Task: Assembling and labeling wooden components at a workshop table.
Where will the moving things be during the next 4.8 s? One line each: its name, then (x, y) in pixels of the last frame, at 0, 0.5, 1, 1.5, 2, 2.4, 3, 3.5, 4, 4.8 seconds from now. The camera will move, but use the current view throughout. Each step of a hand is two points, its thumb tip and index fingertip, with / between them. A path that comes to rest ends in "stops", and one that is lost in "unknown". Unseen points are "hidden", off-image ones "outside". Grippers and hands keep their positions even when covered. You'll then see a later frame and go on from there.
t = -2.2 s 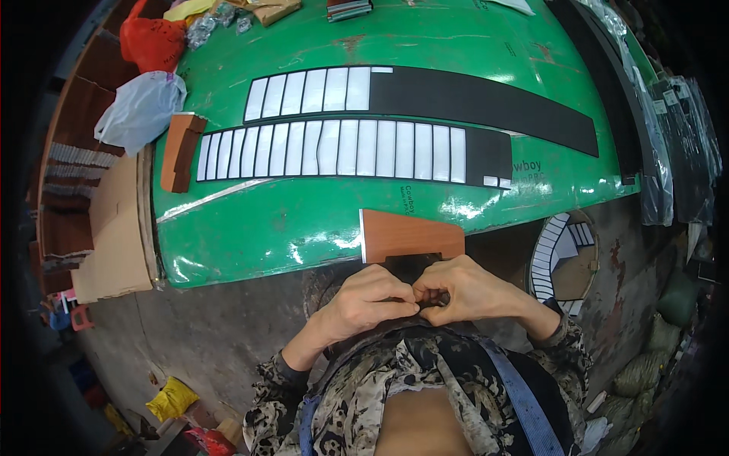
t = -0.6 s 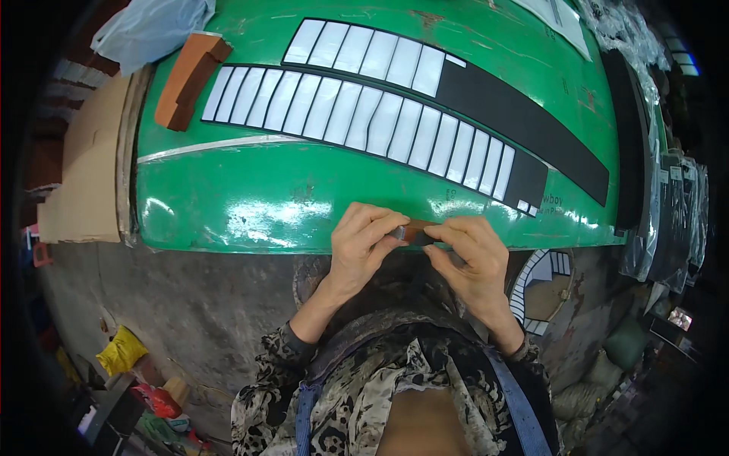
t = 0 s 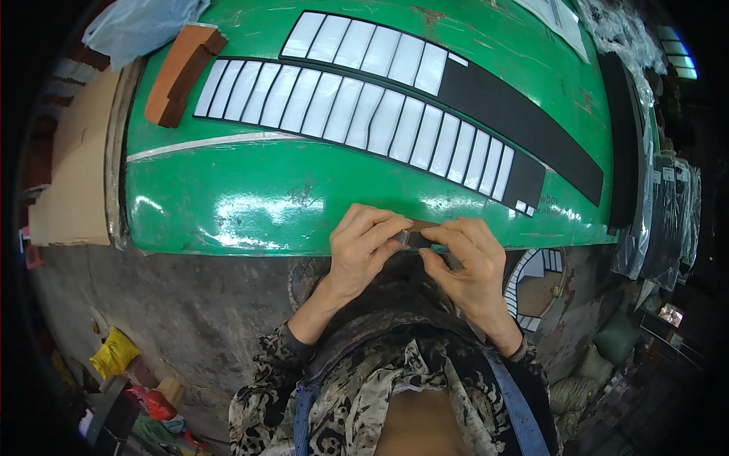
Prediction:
brown wooden piece with metal end: (420, 227) (421, 226) (421, 227) (421, 225) (420, 225) (435, 230) (440, 234) (436, 234) (433, 236) (451, 236)
left hand: (400, 240)/(405, 220) (400, 242)/(406, 221) (399, 241)/(405, 222) (397, 241)/(403, 222) (396, 243)/(404, 219) (398, 232)/(400, 210) (391, 232)/(388, 219) (394, 231)/(383, 223) (388, 238)/(379, 227) (415, 246)/(431, 237)
right hand: (428, 253)/(430, 231) (429, 253)/(430, 232) (431, 253)/(433, 234) (429, 253)/(431, 234) (429, 253)/(430, 231) (427, 249)/(440, 220) (416, 236)/(424, 215) (528, 206)/(533, 198) (516, 210)/(516, 195) (519, 224)/(514, 207)

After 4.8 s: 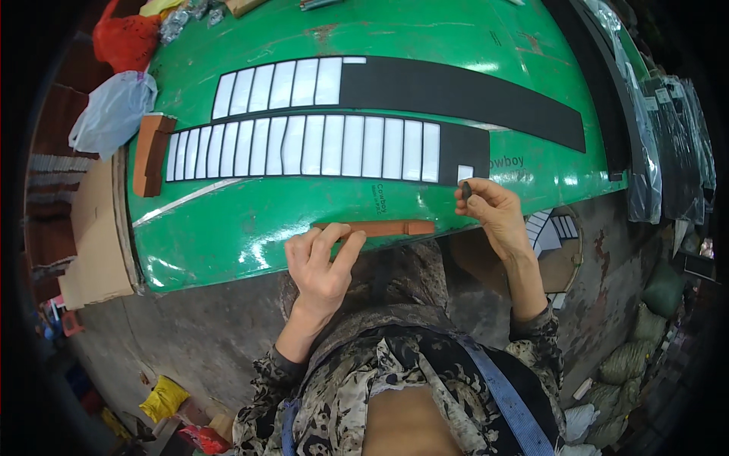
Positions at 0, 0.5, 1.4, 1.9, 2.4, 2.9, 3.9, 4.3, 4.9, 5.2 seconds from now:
brown wooden piece with metal end: (148, 152) (148, 152) (177, 221) (249, 217) (224, 229) (227, 214) (224, 232) stops
small black adhesive pad: (466, 192) (456, 167) (403, 229) (248, 297) (247, 281) (237, 287) (200, 246) stops
left hand: (349, 247)/(355, 235) (345, 253)/(315, 213) (176, 237)/(183, 204) (261, 235)/(241, 224) (223, 259)/(198, 248) (214, 243)/(197, 216) (231, 243)/(209, 227) (224, 240)/(209, 230) (231, 243)/(209, 229) (231, 243)/(209, 230)
right hand: (467, 197)/(458, 181) (458, 180)/(451, 162) (408, 237)/(401, 220) (276, 289)/(265, 274) (268, 282)/(265, 265) (260, 289)/(254, 271) (228, 245)/(205, 235) stops

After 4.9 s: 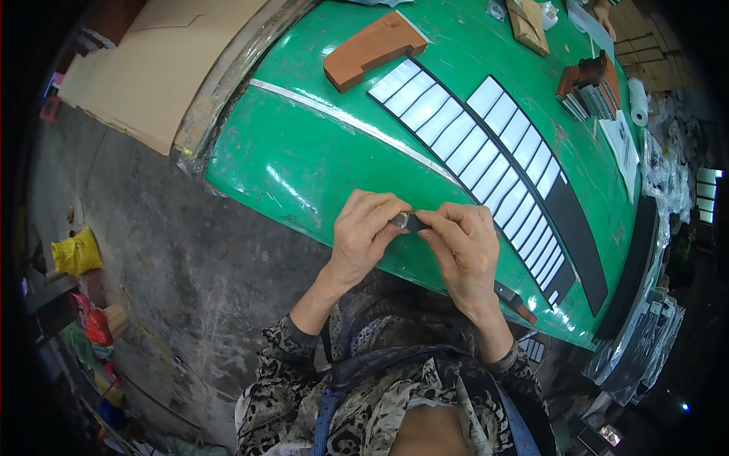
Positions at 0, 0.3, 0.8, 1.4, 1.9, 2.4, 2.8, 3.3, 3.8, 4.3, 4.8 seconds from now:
brown wooden piece with metal end: (419, 218) (420, 218) (436, 224) (444, 224) (452, 225) (433, 217) (416, 211) stops
small black adhesive pad: (416, 223) (415, 223) (420, 220) (417, 213) (414, 208) (411, 205) (428, 220) stops
small black adhesive pad: hidden hidden hidden hidden hidden hidden hidden (558, 183) (573, 269) (523, 323) (522, 319)
left hand: (400, 228)/(406, 203) (399, 228)/(405, 202) (402, 218)/(400, 198) (396, 210)/(399, 190) (382, 206)/(395, 189) (378, 204)/(379, 177) (384, 223)/(377, 193) (526, 237)/(552, 228) (496, 342)/(516, 337) (487, 325)/(512, 316) (484, 324)/(514, 312)
right hand: (423, 238)/(423, 213) (420, 236)/(422, 213) (437, 244)/(447, 218) (430, 238)/(427, 211) (412, 243)/(416, 205) (557, 202)/(565, 187) (536, 196)/(553, 177) (543, 184)/(559, 184) (565, 271)/(574, 262) (516, 330)/(529, 319) (513, 326)/(528, 314)

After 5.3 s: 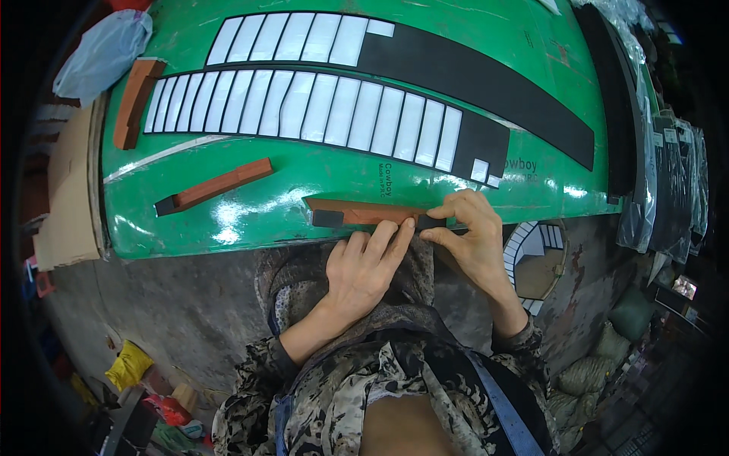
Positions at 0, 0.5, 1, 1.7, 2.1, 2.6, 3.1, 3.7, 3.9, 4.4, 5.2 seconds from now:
brown wooden piece with metal end: (375, 214) (374, 214) (374, 214) (369, 209) (371, 208) (368, 201) (378, 210) outside outside outside outside
small black adhesive pad: (431, 222) (430, 222) (430, 223) (423, 214) (427, 216) (420, 209) (433, 216) hidden hidden hidden hidden
left hand: (381, 253)/(409, 221) (385, 253)/(407, 221) (379, 252)/(407, 222) (381, 236)/(417, 216) (378, 240)/(414, 217) (383, 235)/(421, 214) (321, 218)/(315, 191) (281, 208)/(275, 171) (167, 236)/(159, 227) (165, 237)/(145, 222) (361, 91)/(357, 65)
right hand: (423, 236)/(435, 212) (423, 237)/(434, 212) (419, 238)/(433, 212) (437, 232)/(433, 207) (439, 238)/(425, 212) (444, 232)/(440, 203) (428, 218)/(434, 197) outside outside outside (376, 77)/(379, 41)

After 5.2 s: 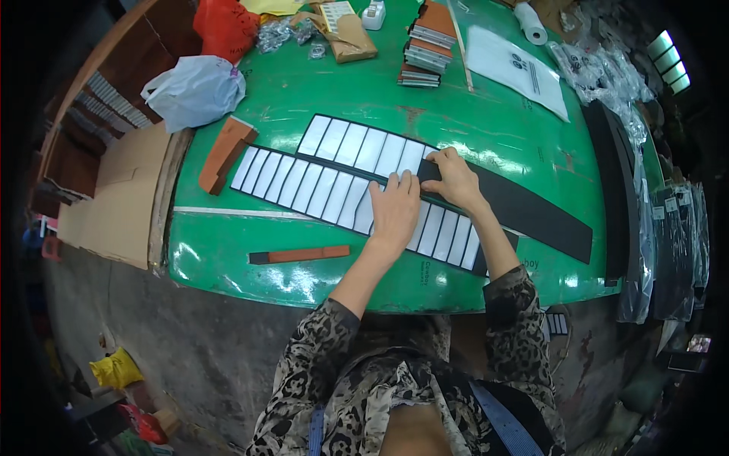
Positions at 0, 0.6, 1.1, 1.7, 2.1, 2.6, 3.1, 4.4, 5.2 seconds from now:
small black adhesive pad: (259, 258) (259, 258) (259, 258) (259, 258) (259, 258) (264, 253) (266, 255) (264, 256) (279, 213)
small black adhesive pad: hidden (439, 186) (409, 263) (358, 293) (363, 260) (352, 250) (353, 250) (345, 250) (343, 238)
left hand: (415, 201)/(415, 179) (421, 200)/(418, 183) (391, 273)/(391, 264) (349, 293)/(350, 294) (324, 285)/(314, 261) (333, 279)/(330, 250) (328, 281)/(333, 252) (328, 275)/(321, 253) (326, 266)/(325, 231)
right hand: (426, 189)/(431, 159) (431, 199)/(446, 180) (404, 278)/(407, 258) (376, 299)/(368, 288) (374, 268)/(365, 253) (364, 260)/(354, 242) (365, 259)/(354, 242) (375, 262)/(375, 233) (348, 264)/(358, 235)

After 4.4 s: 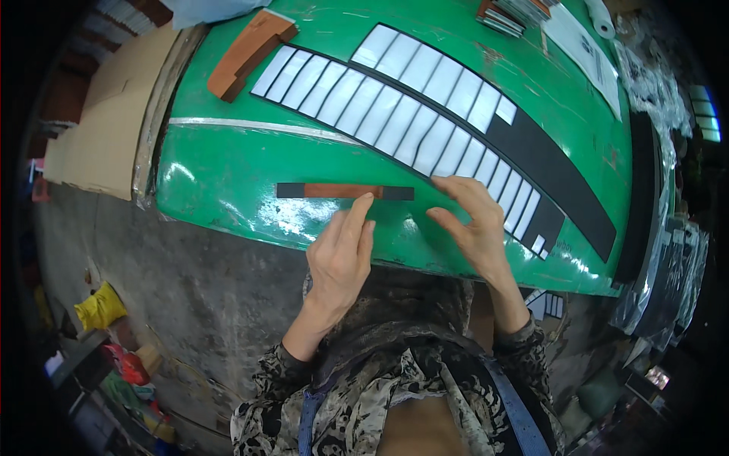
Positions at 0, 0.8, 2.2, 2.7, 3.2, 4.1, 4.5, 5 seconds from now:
brown wooden piece with metal end: (344, 192) (338, 174) (319, 196) (319, 208) (345, 204) (435, 166) (542, 77) outside
small black adhesive pad: (290, 190) (315, 133) (273, 191) (290, 200) (308, 211) (390, 135) (528, 21) hidden
small black adhesive pad: (398, 194) (390, 176) (374, 209) (315, 215) (386, 200) (506, 180) (590, 52) hidden
left hand: (369, 222)/(367, 194) (361, 208)/(371, 165) (347, 216)/(360, 201) (326, 221)/(312, 192) (381, 215)/(395, 200) (464, 191)/(507, 160) (370, 138)/(386, 110) (262, 140)/(264, 128)
right hand: (429, 213)/(437, 179) (391, 209)/(409, 176) (382, 214)/(379, 193) (357, 248)/(358, 210) (415, 223)/(416, 207) (491, 205)/(498, 178) (607, 76)/(597, 63) outside

